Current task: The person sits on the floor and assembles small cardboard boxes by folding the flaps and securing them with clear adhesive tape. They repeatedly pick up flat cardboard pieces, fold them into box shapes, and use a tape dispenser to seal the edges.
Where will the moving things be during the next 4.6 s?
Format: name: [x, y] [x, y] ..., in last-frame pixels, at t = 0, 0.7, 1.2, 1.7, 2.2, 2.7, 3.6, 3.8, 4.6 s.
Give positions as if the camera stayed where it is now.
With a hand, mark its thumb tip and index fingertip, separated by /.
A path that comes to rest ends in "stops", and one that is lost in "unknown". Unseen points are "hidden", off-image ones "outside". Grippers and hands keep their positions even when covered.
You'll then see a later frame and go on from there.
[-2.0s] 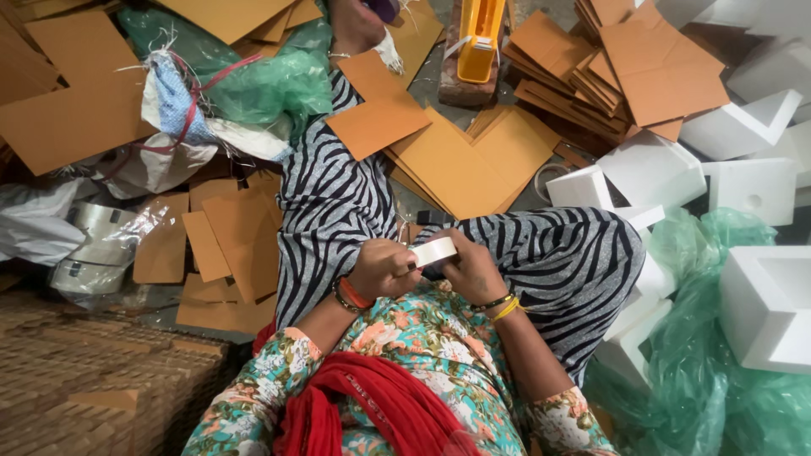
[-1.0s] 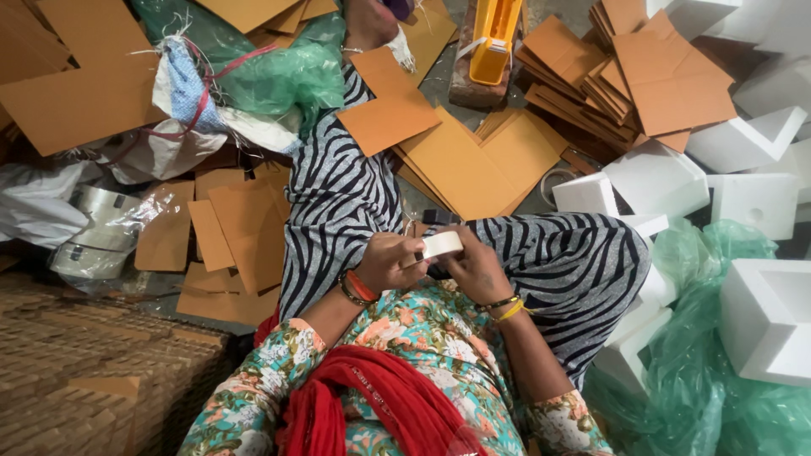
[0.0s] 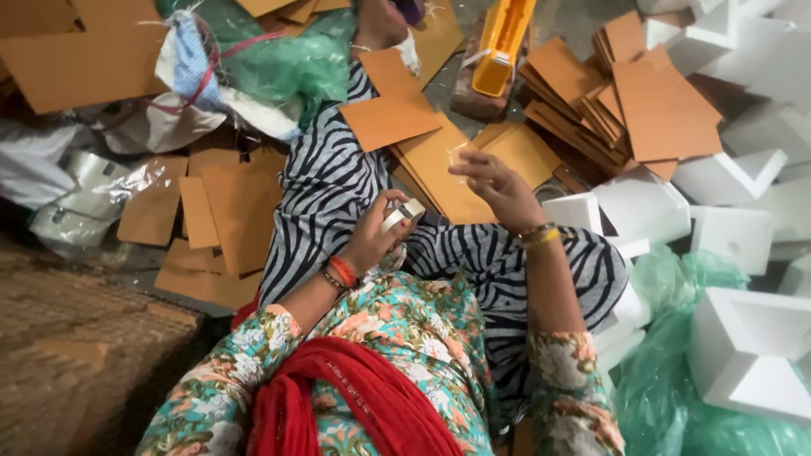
roll of clear adhesive tape: [403, 215] [395, 209] [391, 210] [389, 211] [392, 210] [412, 213] [460, 236] [471, 239] [461, 237]
left hand: [407, 221]/[403, 199] [397, 211]/[394, 195] [389, 201]/[387, 190] [389, 204]/[387, 191] [391, 203]/[389, 190] [406, 206]/[408, 193] [463, 284]/[464, 233] [460, 284]/[461, 241] [446, 256]/[459, 236]
right hand: [472, 180]/[458, 170] [524, 169]/[525, 160] [622, 251]/[640, 234] [612, 262]/[634, 231] [594, 297]/[624, 265] [656, 275]/[665, 264] [502, 203]/[464, 215] [521, 209]/[484, 219] [499, 201]/[462, 223]

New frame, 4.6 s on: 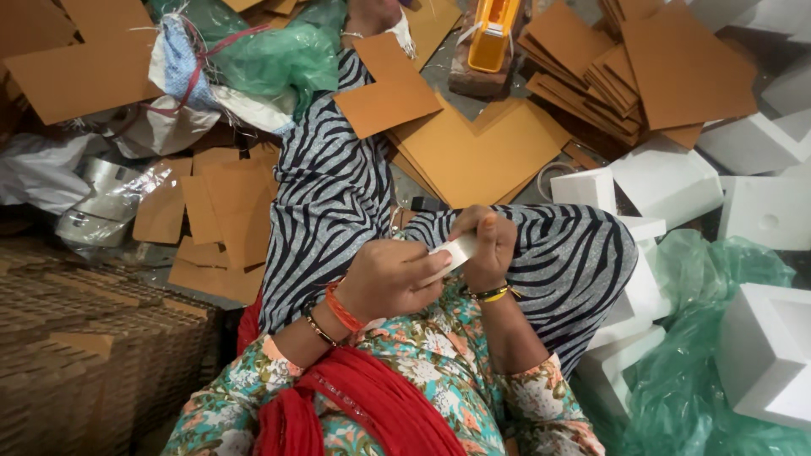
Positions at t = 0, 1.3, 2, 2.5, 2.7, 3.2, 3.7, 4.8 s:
roll of clear adhesive tape: [454, 255] [458, 249] [452, 246] [451, 245] [448, 244] [447, 242] [445, 244] [431, 252]
left hand: [438, 276]/[449, 256] [447, 279]/[446, 256] [445, 273]/[441, 250] [447, 270]/[441, 253] [446, 270]/[437, 252] [444, 271]/[445, 249] [442, 267]/[441, 243] [435, 267]/[423, 248]
right hand: [493, 216]/[458, 237] [502, 219]/[465, 233] [488, 208]/[459, 231] [487, 206]/[460, 226] [484, 205]/[460, 225] [479, 203]/[458, 223] [474, 202]/[455, 221] [463, 208]/[447, 231]

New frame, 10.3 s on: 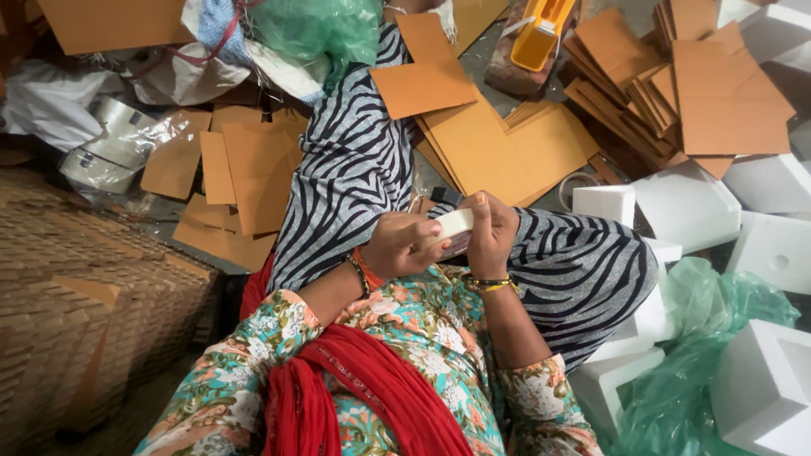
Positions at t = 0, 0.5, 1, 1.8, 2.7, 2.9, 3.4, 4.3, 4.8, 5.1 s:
roll of clear adhesive tape: [447, 229] [451, 216] [450, 218] [449, 220] [432, 206] [422, 202] [408, 212] [416, 210] [415, 216] [419, 219]
left hand: [446, 245]/[439, 228] [446, 234]/[441, 218] [446, 237]/[438, 222] [444, 235]/[424, 195] [401, 183]/[401, 188] [370, 163]/[383, 170] [403, 183]/[401, 185] [421, 228]/[416, 218] [413, 224]/[406, 219] [415, 218]/[409, 212]
right hand: [481, 195]/[464, 214] [481, 188]/[463, 202] [478, 192]/[463, 206] [488, 200]/[476, 213] [425, 214]/[446, 213] [418, 226]/[435, 218] [407, 235]/[412, 214] [419, 247]/[424, 202] [411, 242]/[421, 212] [407, 249]/[420, 210]

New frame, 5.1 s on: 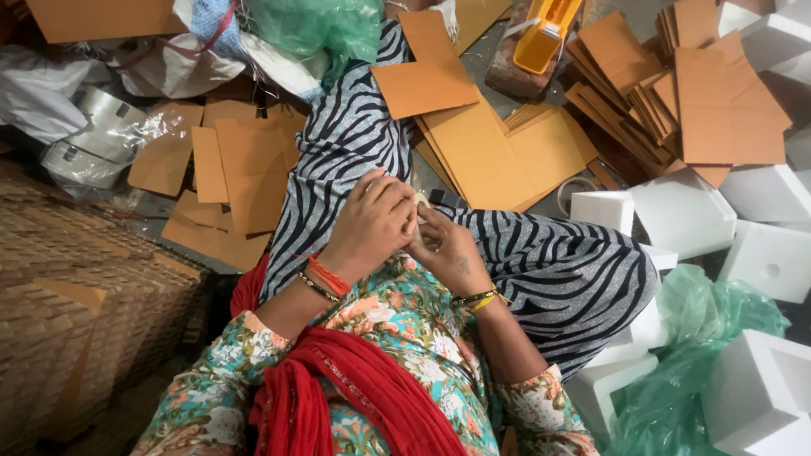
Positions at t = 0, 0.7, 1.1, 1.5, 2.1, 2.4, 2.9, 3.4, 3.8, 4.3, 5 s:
roll of clear adhesive tape: [418, 215] [403, 222] [401, 220] [411, 216] [412, 210] [415, 229] [495, 213] [535, 175] [492, 190] [491, 191] [486, 197]
black plastic tape dispenser hub: [445, 199] [445, 199] [445, 199] [445, 199] hidden hidden hidden [458, 154] [468, 186] [446, 191] [440, 190]
left hand: [414, 215]/[408, 209] [377, 178]/[376, 176] [395, 203]/[399, 184] [393, 185]/[391, 181] [409, 207]/[409, 207] [415, 208]/[416, 198] [470, 197]/[468, 168] [458, 174]/[451, 161] [466, 222]/[448, 207] [459, 236]/[433, 158] [459, 229]/[440, 164]
right hand: [405, 246]/[419, 206] [396, 254]/[402, 204] [398, 252]/[406, 206] [405, 235]/[416, 205] [405, 245]/[429, 171] [406, 258]/[413, 193] [530, 248]/[529, 166] [566, 201]/[581, 148] [495, 210]/[509, 157] [514, 211]/[517, 159] [472, 228]/[496, 166]

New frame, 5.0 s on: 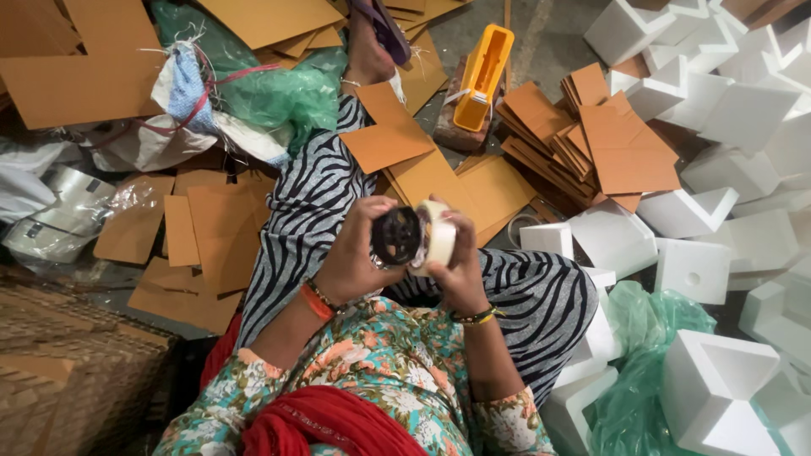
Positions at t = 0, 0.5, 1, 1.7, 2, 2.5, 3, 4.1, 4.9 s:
roll of clear adhesive tape: [436, 238] [439, 251] [441, 250] [422, 267] [376, 329] [362, 396] [367, 357] [404, 252] [449, 167]
black plastic tape dispenser hub: [397, 236] [414, 253] [417, 251] [399, 269] [393, 328] [384, 395] hidden [405, 253] [439, 170]
left hand: [415, 267]/[394, 211] [422, 292]/[425, 220] [426, 292]/[425, 219] [375, 242]/[414, 206] [325, 279]/[401, 259] [326, 344]/[410, 332] [353, 375]/[366, 299] [387, 248]/[390, 233] [432, 182]/[440, 176]
right hand: [426, 265]/[442, 213] [436, 280]/[442, 226] [437, 285]/[445, 224] [411, 306]/[423, 251] [368, 388]/[361, 358] [357, 453]/[362, 439] [366, 391]/[371, 373] [421, 248]/[413, 231] [438, 160]/[439, 125]

